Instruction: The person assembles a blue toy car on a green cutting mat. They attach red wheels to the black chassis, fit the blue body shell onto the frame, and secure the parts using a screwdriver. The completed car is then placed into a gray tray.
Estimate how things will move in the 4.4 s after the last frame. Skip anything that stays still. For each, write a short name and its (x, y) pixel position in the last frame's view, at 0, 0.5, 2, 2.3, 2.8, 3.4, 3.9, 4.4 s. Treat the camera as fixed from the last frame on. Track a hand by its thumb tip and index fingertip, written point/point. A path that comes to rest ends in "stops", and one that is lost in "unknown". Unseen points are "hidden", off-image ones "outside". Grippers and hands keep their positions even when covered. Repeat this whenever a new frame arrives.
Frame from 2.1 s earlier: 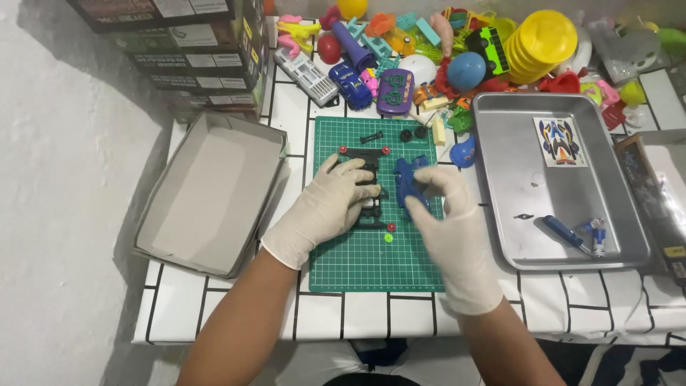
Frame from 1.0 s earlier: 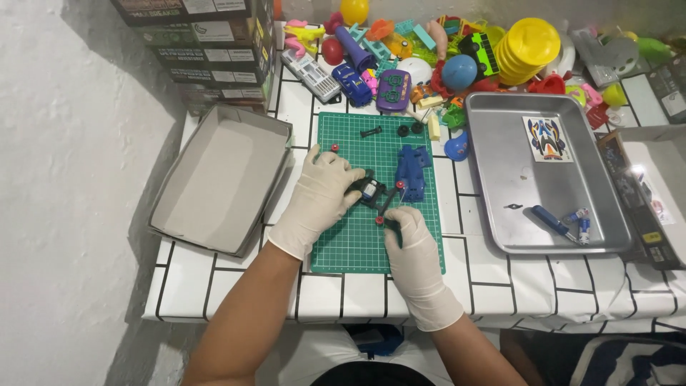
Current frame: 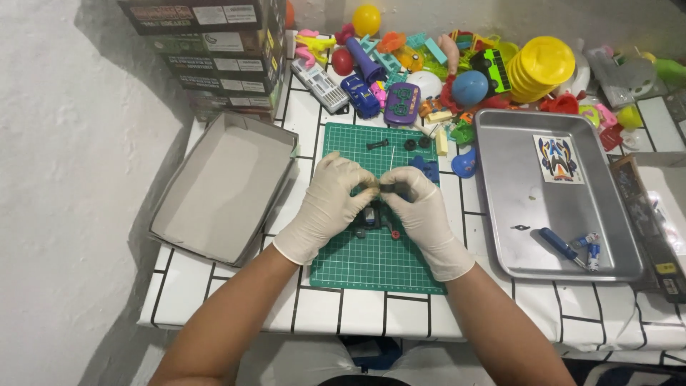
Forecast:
black wheel with metal axle: (388, 189) (392, 184) (403, 252) (392, 262) (388, 265) (383, 258) (382, 249) (381, 245)
small lime green gear: (375, 186) (379, 184) (378, 202) stops
left hand: (380, 193)/(374, 186) (380, 188)/(371, 187) (378, 200)/(371, 199) stops
right hand: (379, 193)/(384, 181) (380, 188)/(388, 176) (402, 257)/(396, 242) (395, 266)/(387, 252) (392, 268)/(385, 258) (388, 262)/(382, 253) (388, 252)/(385, 244) (385, 250)/(383, 241)

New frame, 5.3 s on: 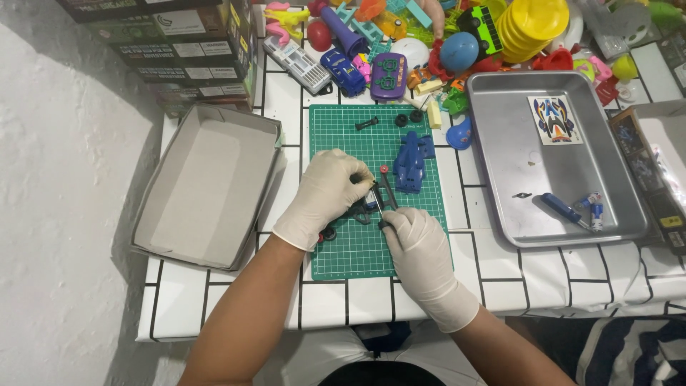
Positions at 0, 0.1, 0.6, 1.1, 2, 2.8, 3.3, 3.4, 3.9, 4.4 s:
black toy car chassis with red rollers: (359, 209) (359, 209) (355, 211) (350, 184) (359, 174) (366, 184) (361, 187) (361, 185) (363, 179) (362, 185)
black wheel with metal axle: (384, 225) (384, 224) (396, 212) (394, 168) (392, 148) (395, 150) (395, 157) stops
small lime green gear: (372, 183) (372, 183) (371, 180) (352, 151) (346, 151) (349, 156) (349, 159) (347, 157) hidden hidden
left hand: (371, 182)/(368, 185) (371, 183)/(368, 185) (369, 187)/(372, 179) (358, 162)/(351, 140) (350, 151)/(343, 137) (352, 162)/(343, 148) stops
right hand: (389, 228)/(386, 219) (390, 227)/(387, 218) (399, 220)/(394, 203) (387, 173)/(388, 154) (386, 154)/(391, 133) (389, 156)/(392, 137) (388, 163)/(391, 146) (386, 166)/(391, 146) (385, 163)/(390, 139) (384, 166)/(387, 146)

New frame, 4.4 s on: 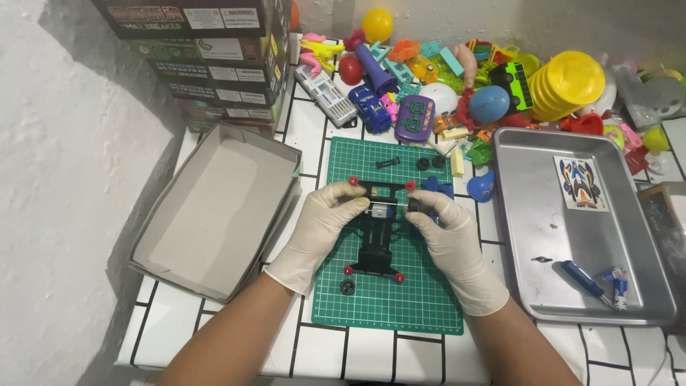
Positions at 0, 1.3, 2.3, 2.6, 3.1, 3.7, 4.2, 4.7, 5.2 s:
black toy car chassis with red rollers: (377, 229) (374, 233) (382, 239) (380, 236) (392, 193) (380, 195) (352, 167) (348, 164) (357, 170)
black wheel with metal axle: (414, 206) (413, 213) (412, 218) (409, 217) (423, 207) hidden hidden (335, 194) (336, 200)
black toy wheel: (348, 287) (348, 287) (348, 287) (348, 287) (348, 287) (348, 287) (348, 287) (348, 289) (408, 205)
small lime green gear: hidden hidden hidden hidden (424, 170) (398, 177) (376, 183) (367, 181) (374, 198)
left hand: (374, 203)/(366, 191) (373, 207)/(367, 192) (384, 216)/(375, 201) (383, 214)/(375, 197) (349, 186)/(359, 190) (394, 200)/(393, 160) (360, 188)/(364, 161) (344, 186)/(349, 164) (350, 182)/(371, 169)
right hand: (402, 213)/(408, 193) (402, 218)/(404, 210) (402, 221)/(405, 207) (401, 217)/(401, 204) (430, 204)/(426, 186) (396, 224)/(384, 211) (412, 213)/(417, 182) (347, 301)/(344, 279) (410, 214)/(409, 189)

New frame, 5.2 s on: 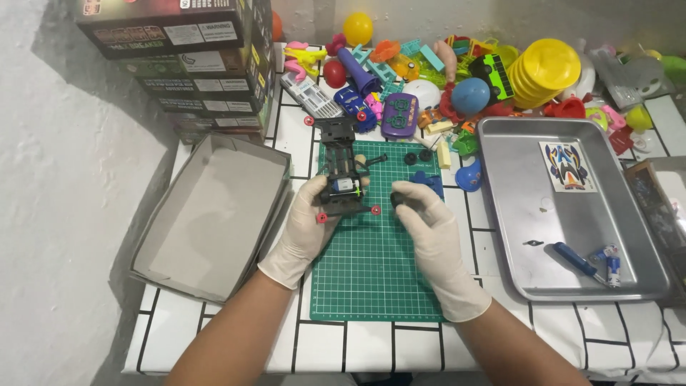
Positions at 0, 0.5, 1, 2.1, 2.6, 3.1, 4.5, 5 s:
black toy car chassis with red rollers: (341, 167) (353, 176) (354, 177) (358, 180) (359, 182) (361, 184) (372, 208) (377, 233)
black wheel with metal axle: (323, 197) hidden hidden hidden hidden hidden (351, 233) (351, 242)
black toy wheel: (397, 199) (384, 201) (393, 199) (386, 202) (386, 206) (384, 209) (393, 235) (392, 264)
small lime green gear: (359, 193) (370, 204) (370, 203) (375, 206) (375, 209) (376, 210) (384, 234) (383, 261)
left hand: (335, 179)/(354, 165) (353, 184)/(384, 185) (350, 183)/(378, 184) (357, 185)/(384, 185) (360, 192)/(382, 188) (363, 192)/(381, 185) (378, 208)/(377, 196) (383, 232)/(378, 221)
right hand: (397, 208)/(395, 183) (387, 203)/(383, 184) (401, 202)/(398, 191) (390, 201)/(392, 207) (386, 204)/(389, 212) (386, 210)/(389, 212) (398, 204)/(408, 177) (392, 218)/(392, 185)

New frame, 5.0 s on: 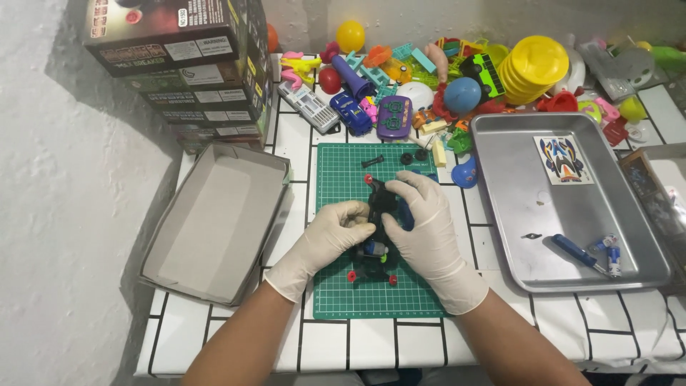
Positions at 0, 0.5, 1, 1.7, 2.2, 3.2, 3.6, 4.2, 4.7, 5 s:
black toy car chassis with red rollers: (376, 232) (377, 234) (366, 238) (369, 219) stops
blue car body shell: (406, 212) (406, 212) (406, 212) (406, 212) (406, 212) (406, 212) (406, 212) (406, 212) (415, 206) (421, 205)
small blue car spoiler: (431, 183) (431, 183) (431, 183) (431, 183) (431, 183) (433, 187) (428, 193) (439, 187) (432, 167) (445, 159)
black wheel with metal axle: (351, 242) (352, 251) (352, 259) (351, 252) (351, 252) (351, 252) (351, 252) hidden hidden hidden
black toy wheel: (391, 261) (389, 263) (389, 260) (388, 245) stops
left hand: (379, 228)/(375, 218) (373, 230)/(374, 221) (342, 186)/(344, 168) (362, 210)/(368, 174) (368, 213)/(373, 178) (365, 199)/(365, 171) (364, 195)/(362, 167) (373, 195)/(370, 166) (417, 221)/(397, 210) (420, 222)/(403, 211)
right hand: (388, 214)/(386, 182) (389, 212)/(384, 184) (374, 217)/(365, 195) (426, 189)/(405, 173) (450, 181)/(435, 170) (441, 194)/(424, 172) (441, 203)/(416, 184) (447, 202)/(434, 173) (429, 182)/(439, 153) (445, 178)/(437, 157)

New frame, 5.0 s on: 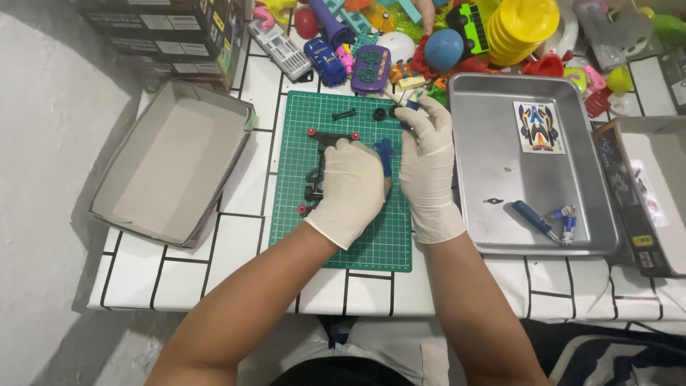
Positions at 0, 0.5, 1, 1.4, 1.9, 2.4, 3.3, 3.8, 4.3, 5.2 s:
blue car body shell: (384, 161) (354, 145) (284, 108) (265, 93) (265, 93) (269, 97) (299, 107) (307, 114) (304, 118) (310, 118)
small blue car spoiler: (411, 112) (430, 114) (362, 145) (348, 153) (341, 162) (344, 161) (355, 159) (361, 158) hidden hidden
left hand: (382, 178)/(365, 166) (365, 142)/(355, 126) (300, 112)/(305, 107) (294, 115)/(300, 112) (302, 125)/(303, 116) (309, 132)/(310, 127) (348, 171)/(328, 112) (355, 166)/(334, 117) (342, 154)/(335, 122) (343, 158)/(341, 123)
right hand: (409, 132)/(401, 108) (420, 123)/(426, 105) (366, 147)/(362, 132) (347, 158)/(354, 140) (348, 156)/(353, 145) (352, 154)/(357, 138) (363, 153)/(366, 136) (374, 153)/(377, 133) (360, 159)/(369, 130) (351, 156)/(356, 138)

